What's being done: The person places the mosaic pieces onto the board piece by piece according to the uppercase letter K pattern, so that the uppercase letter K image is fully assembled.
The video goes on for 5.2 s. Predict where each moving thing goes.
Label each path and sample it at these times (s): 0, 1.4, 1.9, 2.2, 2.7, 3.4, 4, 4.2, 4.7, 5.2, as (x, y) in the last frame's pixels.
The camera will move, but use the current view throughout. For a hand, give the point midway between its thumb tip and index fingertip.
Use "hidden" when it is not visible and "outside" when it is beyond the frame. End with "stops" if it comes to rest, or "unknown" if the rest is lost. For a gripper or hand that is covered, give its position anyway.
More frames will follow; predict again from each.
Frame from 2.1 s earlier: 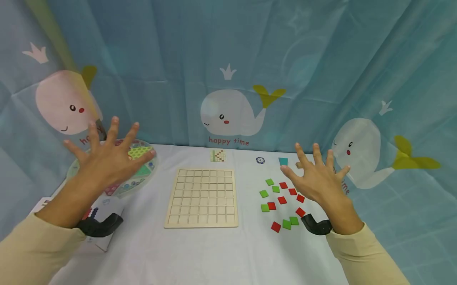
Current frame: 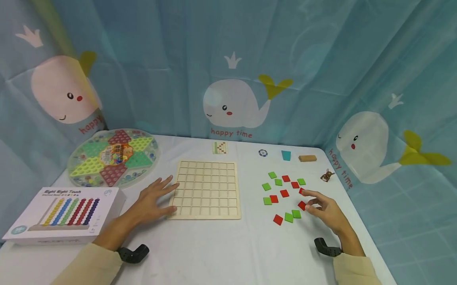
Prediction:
green square mosaic tile: (296, 214) (296, 214) (296, 214) (297, 214) (301, 203) (288, 180) (268, 167) (258, 164) (229, 159) (207, 158)
right hand: (301, 200) (295, 214) (292, 216) (293, 215) (297, 205) (285, 183) (264, 170) (253, 165) (224, 160) (201, 160)

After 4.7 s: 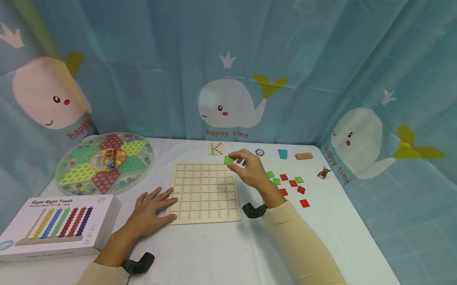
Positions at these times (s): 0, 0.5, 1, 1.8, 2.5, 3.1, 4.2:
green square mosaic tile: (228, 160) (205, 160) (194, 162) (189, 166) stops
right hand: (223, 161) (198, 161) (186, 163) (182, 166) (187, 162) (224, 156) (293, 164)

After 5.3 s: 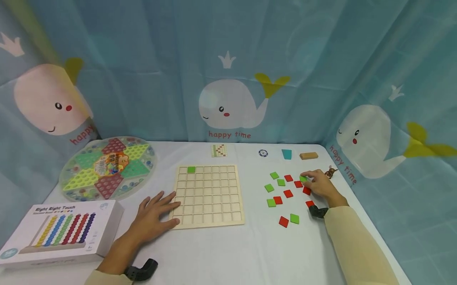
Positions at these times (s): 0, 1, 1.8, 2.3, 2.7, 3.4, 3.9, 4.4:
green square mosaic tile: (303, 179) (304, 173) (290, 156) (269, 151) (246, 151) (212, 160) (201, 167) (192, 173)
right hand: (300, 181) (301, 175) (286, 158) (264, 153) (241, 153) (206, 162) (195, 168) (186, 174)

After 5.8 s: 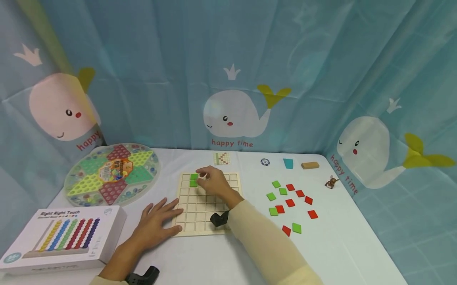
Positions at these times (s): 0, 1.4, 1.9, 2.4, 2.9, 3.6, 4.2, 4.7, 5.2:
green square mosaic tile: (296, 228) (296, 228) (296, 228) (296, 228) (297, 227) (297, 221) (292, 207) (281, 193) (266, 180)
right hand: (191, 177) (263, 199) (285, 211) (292, 224) (291, 231) (292, 223) (286, 209) (275, 196) (259, 183)

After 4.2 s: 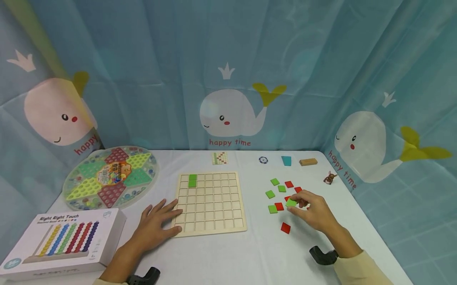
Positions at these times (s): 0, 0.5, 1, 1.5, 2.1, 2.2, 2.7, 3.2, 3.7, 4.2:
green square mosaic tile: (291, 203) (280, 190) (264, 178) (246, 170) (210, 175) (207, 177) (197, 183) (192, 189) stops
right hand: (286, 206) (274, 193) (258, 181) (239, 172) (203, 177) (200, 178) (188, 186) (184, 192) (186, 189) (208, 186)

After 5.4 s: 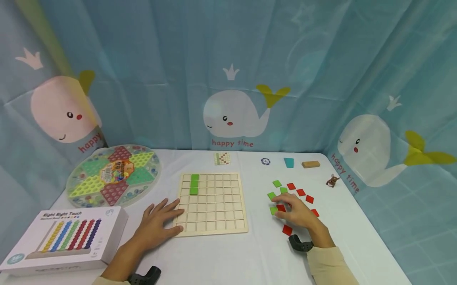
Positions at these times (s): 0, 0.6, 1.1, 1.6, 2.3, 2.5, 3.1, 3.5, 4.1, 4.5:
green square mosaic tile: (273, 210) (274, 209) (274, 199) (261, 190) (226, 185) (216, 186) (199, 190) (195, 193) (192, 197) (192, 199)
right hand: (270, 209) (269, 213) (267, 202) (254, 195) (218, 188) (208, 188) (192, 192) (187, 195) (184, 200) (185, 201)

